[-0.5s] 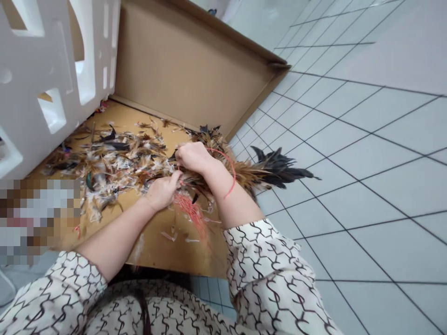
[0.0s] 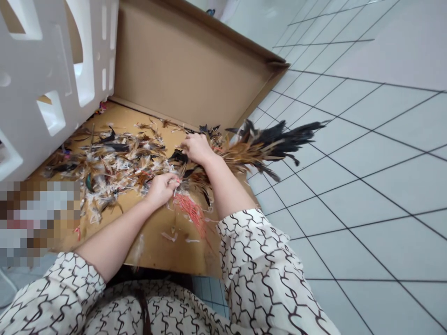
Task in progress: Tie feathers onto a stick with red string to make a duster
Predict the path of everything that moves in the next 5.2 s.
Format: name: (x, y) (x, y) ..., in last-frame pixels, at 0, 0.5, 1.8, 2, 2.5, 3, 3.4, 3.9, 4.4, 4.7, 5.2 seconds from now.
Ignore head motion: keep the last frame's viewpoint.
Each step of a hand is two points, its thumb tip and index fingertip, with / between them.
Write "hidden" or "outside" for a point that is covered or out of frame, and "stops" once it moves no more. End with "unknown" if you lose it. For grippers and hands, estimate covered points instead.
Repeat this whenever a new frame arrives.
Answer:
brown and black feather duster: (244, 154) (222, 120) (219, 134) (224, 136) (221, 150) (216, 155) (213, 156) (214, 157) (213, 156) (215, 155) (218, 152)
length of red string: (177, 167) (175, 177) (180, 176) (178, 176) (159, 170) (160, 168) (160, 168) (179, 184) (185, 163) stops
left hand: (176, 183)/(179, 183) (180, 174)/(173, 173) (177, 175)/(172, 174) (176, 178)/(173, 176) (176, 183)/(178, 179) (175, 183)/(177, 177) (175, 184)/(177, 177) (176, 185)/(177, 176) (175, 187)/(179, 177) (175, 185)/(180, 177) (173, 182)/(178, 175)
right hand: (181, 149)/(178, 147) (178, 183)/(177, 178) (187, 185)/(189, 192) (180, 183)/(177, 188) (179, 177)/(175, 175) (179, 178)/(173, 178) (177, 180)/(171, 180) (177, 179)/(171, 181) (176, 184)/(178, 184) (176, 182)/(178, 183) (177, 178)/(173, 181)

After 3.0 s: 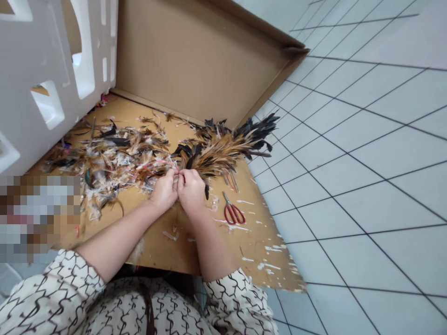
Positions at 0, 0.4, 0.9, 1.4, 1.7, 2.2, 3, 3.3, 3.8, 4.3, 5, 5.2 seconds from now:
brown and black feather duster: (222, 151) (219, 152) (220, 154) (219, 152) (221, 152) (225, 148) (227, 143) (223, 134) (214, 128) (213, 126) (228, 129) (243, 126)
length of red string: (162, 165) (163, 165) (182, 182) (188, 159) (190, 160) (187, 158) (189, 154) (179, 168) (193, 170) (173, 179) (160, 206) (158, 210)
left hand: (177, 180)/(180, 174) (177, 181)/(180, 175) (179, 183)/(180, 173) (178, 184)/(183, 175) (178, 182)/(183, 174) (176, 180)/(181, 172) (176, 180)/(183, 175) (185, 178)/(178, 173) (183, 175)/(177, 174) (171, 171)/(174, 169) (176, 173)/(179, 170) (180, 175)/(183, 173)
right hand: (182, 175)/(175, 175) (180, 178)/(174, 177) (180, 176)/(174, 178) (179, 181)/(181, 182) (179, 180)/(180, 181) (180, 175)/(175, 179) (180, 177)/(174, 179) (182, 176)/(177, 181) (208, 166)/(208, 174) (170, 193)/(170, 197) (172, 206)/(164, 211) (171, 209)/(159, 215)

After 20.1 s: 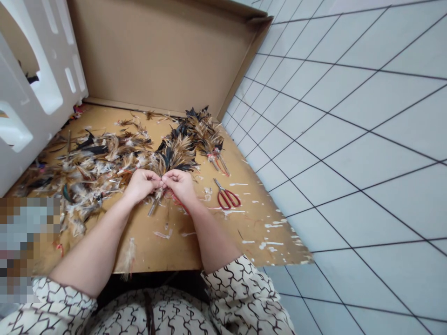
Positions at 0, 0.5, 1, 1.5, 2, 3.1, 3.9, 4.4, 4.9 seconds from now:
left hand: (171, 183)/(162, 185) (167, 183)/(163, 185) (164, 179)/(160, 180) (159, 180)/(158, 181) (157, 177)/(161, 178) (158, 179)/(155, 181) (152, 174)/(148, 175) (159, 180)/(153, 181) unknown
right hand: (160, 178)/(163, 180) (160, 177)/(163, 177) (160, 181)/(166, 178) (163, 177)/(156, 178) (163, 176)/(158, 180) (160, 178)/(157, 180) (160, 180)/(163, 189) (156, 177)/(158, 182) (152, 183)/(156, 183)

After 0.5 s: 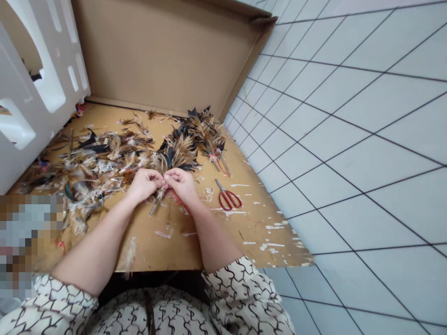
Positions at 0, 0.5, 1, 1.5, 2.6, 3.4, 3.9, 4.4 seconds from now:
left hand: (169, 183)/(165, 184) (167, 179)/(162, 180) (161, 179)/(160, 180) (159, 176)/(163, 178) (160, 179)/(158, 180) (154, 173)/(150, 175) (161, 179)/(155, 180) unknown
right hand: (162, 176)/(165, 177) (162, 181)/(168, 178) (165, 176)/(158, 177) (165, 176)/(160, 179) (162, 177)/(158, 179) (162, 180)/(165, 188) (159, 176)/(160, 181) (154, 182)/(158, 182)

